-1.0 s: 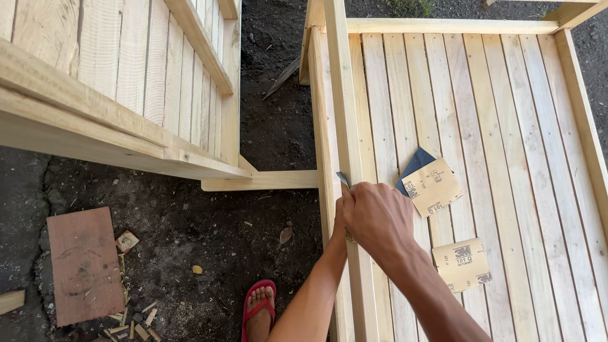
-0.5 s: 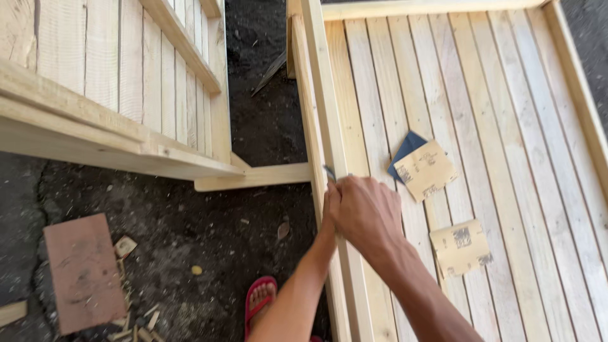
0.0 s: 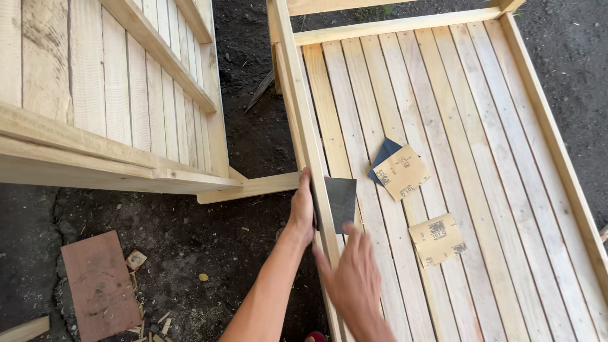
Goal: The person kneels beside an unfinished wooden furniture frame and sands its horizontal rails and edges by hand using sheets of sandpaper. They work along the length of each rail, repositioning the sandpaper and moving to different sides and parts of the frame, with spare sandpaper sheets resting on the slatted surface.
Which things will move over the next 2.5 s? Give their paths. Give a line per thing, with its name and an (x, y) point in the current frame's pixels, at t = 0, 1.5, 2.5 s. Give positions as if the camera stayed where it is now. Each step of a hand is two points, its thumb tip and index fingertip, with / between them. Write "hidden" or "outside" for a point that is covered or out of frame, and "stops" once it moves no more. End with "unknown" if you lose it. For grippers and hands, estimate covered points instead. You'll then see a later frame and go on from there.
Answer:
dark gray sandpaper sheet: (337, 202) (309, 196) (337, 205)
left hand: (303, 168)/(329, 177) (308, 195)/(320, 185) (312, 203)/(331, 208)
right hand: (315, 250)/(344, 233) (327, 280)/(344, 298) (327, 263)/(348, 242)

